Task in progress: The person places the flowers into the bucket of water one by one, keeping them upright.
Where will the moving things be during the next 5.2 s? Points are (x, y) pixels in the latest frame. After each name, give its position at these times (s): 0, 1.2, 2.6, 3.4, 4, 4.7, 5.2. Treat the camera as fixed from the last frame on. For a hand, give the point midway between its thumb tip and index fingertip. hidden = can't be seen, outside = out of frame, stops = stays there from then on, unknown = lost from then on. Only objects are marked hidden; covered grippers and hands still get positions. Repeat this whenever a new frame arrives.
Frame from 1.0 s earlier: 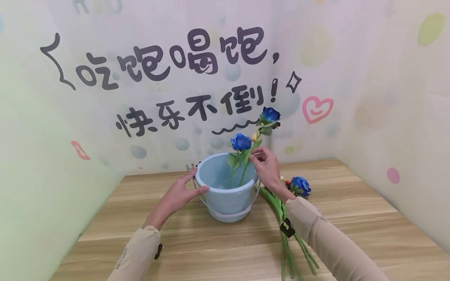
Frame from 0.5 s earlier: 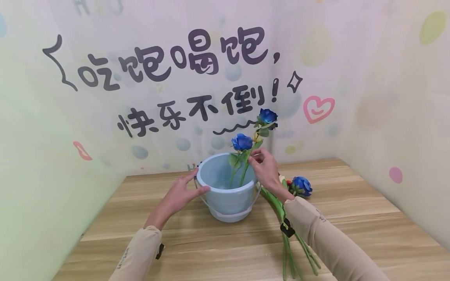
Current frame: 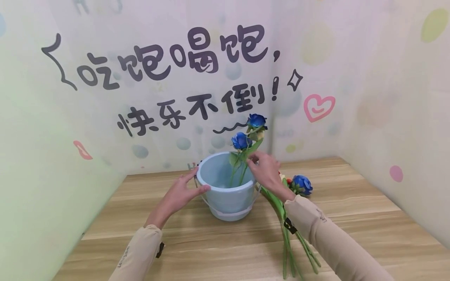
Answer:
right hand: (246, 159) (285, 175) (290, 205) (288, 205) (289, 204) (292, 202) (292, 200)

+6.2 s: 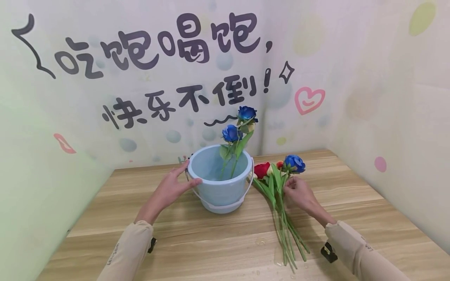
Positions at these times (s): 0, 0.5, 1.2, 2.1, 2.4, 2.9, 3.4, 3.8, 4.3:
large blue rose: (294, 165) (295, 157) (300, 149) (298, 142) (300, 136) (303, 129) (294, 129) (291, 131) (296, 128)
orange-red tulip: (280, 165) (280, 157) (285, 147) hidden hidden hidden hidden hidden hidden
right hand: (284, 188) (285, 182) (288, 176) (289, 171) (290, 167) (295, 162) (293, 165) (292, 167) (288, 159)

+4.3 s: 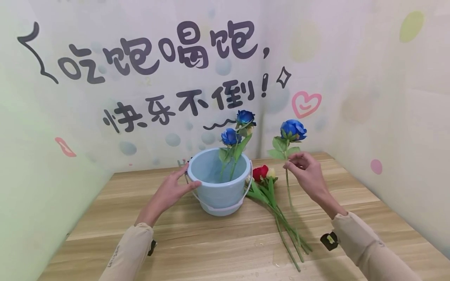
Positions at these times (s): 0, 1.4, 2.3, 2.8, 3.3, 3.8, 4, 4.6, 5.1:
large blue rose: (292, 131) (284, 114) (293, 113) (300, 115) (295, 120) (281, 125) (277, 127) (271, 129) (267, 129)
right hand: (286, 161) (266, 138) (269, 130) (273, 128) (267, 136) (255, 145) (253, 147) (248, 151) (246, 154)

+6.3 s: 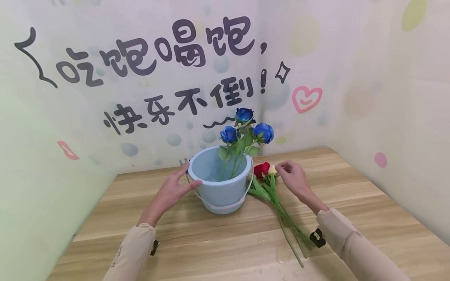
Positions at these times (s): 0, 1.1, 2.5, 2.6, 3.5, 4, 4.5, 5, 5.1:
orange-red tulip: hidden hidden hidden hidden (263, 156) (280, 144) (290, 129) (289, 115) (287, 113)
right hand: (275, 167) (277, 205) (275, 207) (275, 206) (278, 195) (281, 188) (283, 175) (274, 160) (272, 158)

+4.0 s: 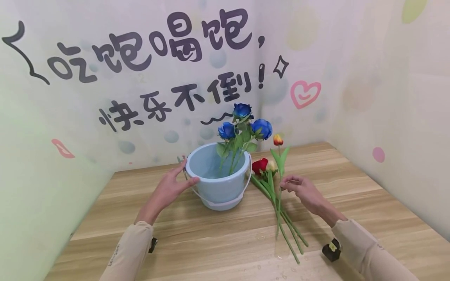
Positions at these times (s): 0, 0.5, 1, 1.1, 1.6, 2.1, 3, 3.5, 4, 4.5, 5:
orange-red tulip: (278, 140) (288, 126) (287, 111) (286, 108) (282, 99) (282, 99) (265, 97) (257, 100) (251, 101) (251, 102) (251, 117)
right hand: (280, 185) (282, 172) (272, 157) (271, 155) (260, 143) (255, 140) (244, 151) (242, 155) stops

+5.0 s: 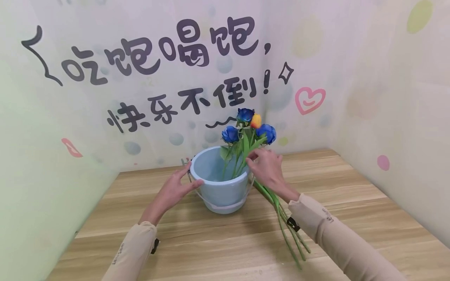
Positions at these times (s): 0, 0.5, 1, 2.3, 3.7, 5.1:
cream tulip: (274, 171) (274, 171) (274, 171) (274, 171) (272, 169) (286, 136)
right hand: (246, 160) (264, 168) (277, 193) (279, 216) (280, 213) (275, 178)

